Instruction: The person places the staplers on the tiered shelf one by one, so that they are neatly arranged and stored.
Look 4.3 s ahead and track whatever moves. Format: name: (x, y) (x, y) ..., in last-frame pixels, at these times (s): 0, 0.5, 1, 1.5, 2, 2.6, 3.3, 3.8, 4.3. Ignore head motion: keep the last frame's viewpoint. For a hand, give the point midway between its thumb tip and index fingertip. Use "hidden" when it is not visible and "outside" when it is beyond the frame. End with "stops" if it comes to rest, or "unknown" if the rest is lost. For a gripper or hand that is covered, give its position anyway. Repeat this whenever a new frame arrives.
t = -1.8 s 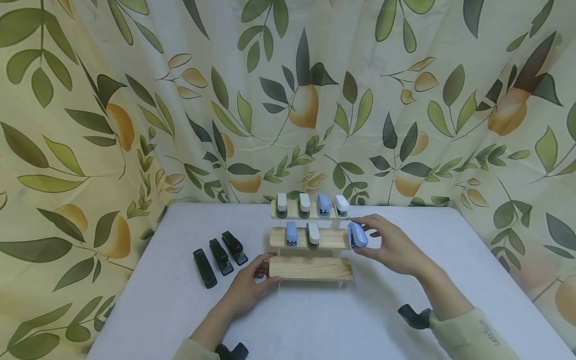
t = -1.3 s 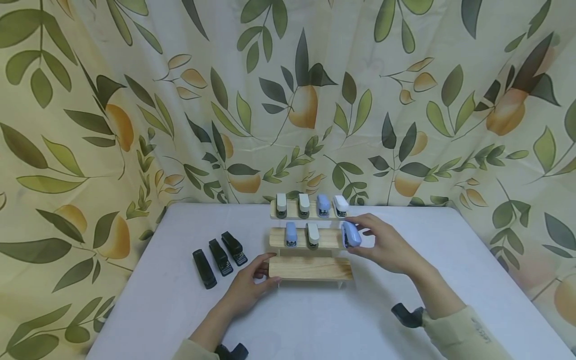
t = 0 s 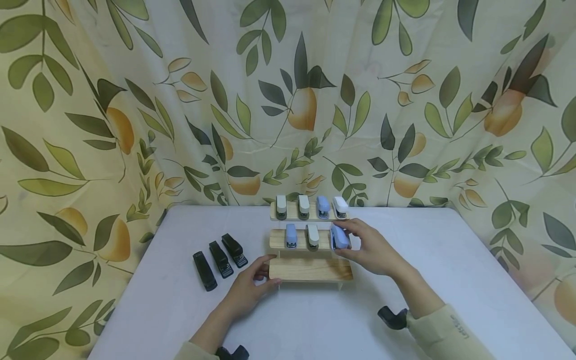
right hand: (344, 236) (341, 236) (340, 235) (340, 236) (339, 235) (340, 235) (345, 237) (356, 236) (363, 242)

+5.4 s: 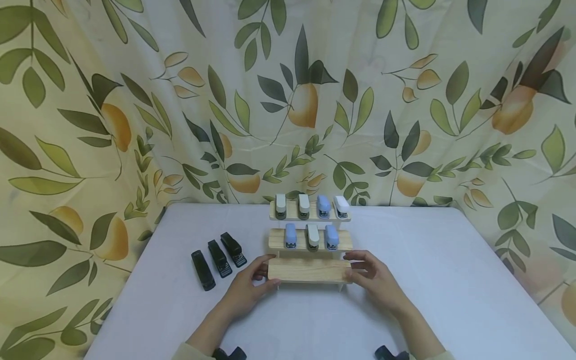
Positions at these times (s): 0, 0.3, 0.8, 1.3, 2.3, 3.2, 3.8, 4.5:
left hand: (289, 266) (289, 266) (289, 266) (289, 266) (281, 258) (254, 239) (242, 238) (241, 241)

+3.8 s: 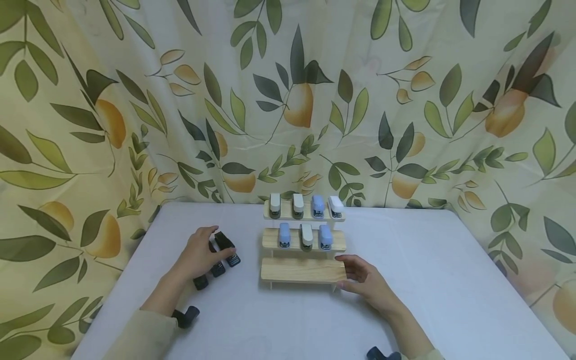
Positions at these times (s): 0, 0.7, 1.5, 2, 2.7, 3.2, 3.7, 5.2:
black stapler: (227, 248) (226, 248) (226, 248) (226, 243) (234, 242) (238, 246) (241, 250) (262, 272)
left hand: (237, 237) (235, 240) (236, 241) (235, 234) (242, 232) (248, 238) (252, 244) (274, 265)

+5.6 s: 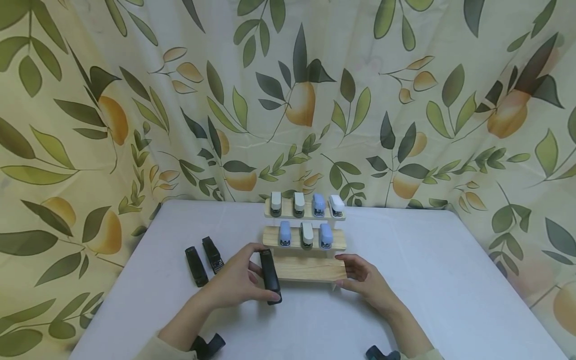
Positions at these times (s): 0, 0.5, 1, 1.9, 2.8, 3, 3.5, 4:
black stapler: (271, 276) (282, 280) (293, 282) (306, 282) (311, 279) (314, 278) (319, 276) (325, 273)
left hand: (283, 268) (296, 271) (306, 273) (319, 272) (322, 267) (324, 267) (331, 264) (335, 262)

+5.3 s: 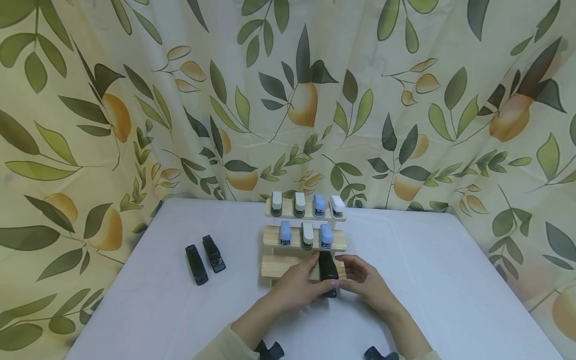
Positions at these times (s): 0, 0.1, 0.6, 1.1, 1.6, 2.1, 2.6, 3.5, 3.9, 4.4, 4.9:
left hand: (337, 263) (337, 263) (330, 272) (308, 272) (286, 265) (274, 258) (257, 248) (234, 244) (229, 245) (225, 246) (224, 247)

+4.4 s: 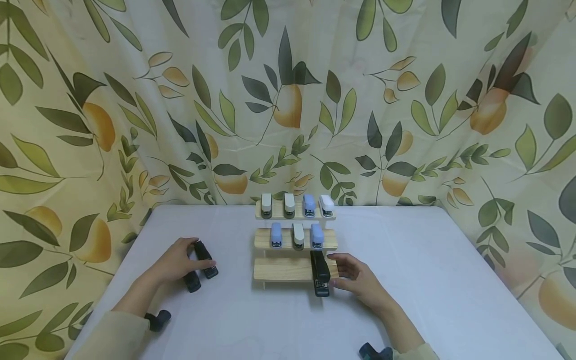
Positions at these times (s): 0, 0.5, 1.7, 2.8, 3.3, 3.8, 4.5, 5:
black stapler: (205, 259) (205, 258) (204, 257) (207, 255) (211, 256) (213, 256) (218, 261) (225, 266)
left hand: (217, 251) (215, 252) (215, 250) (218, 247) (222, 247) (224, 248) (230, 254) (238, 260)

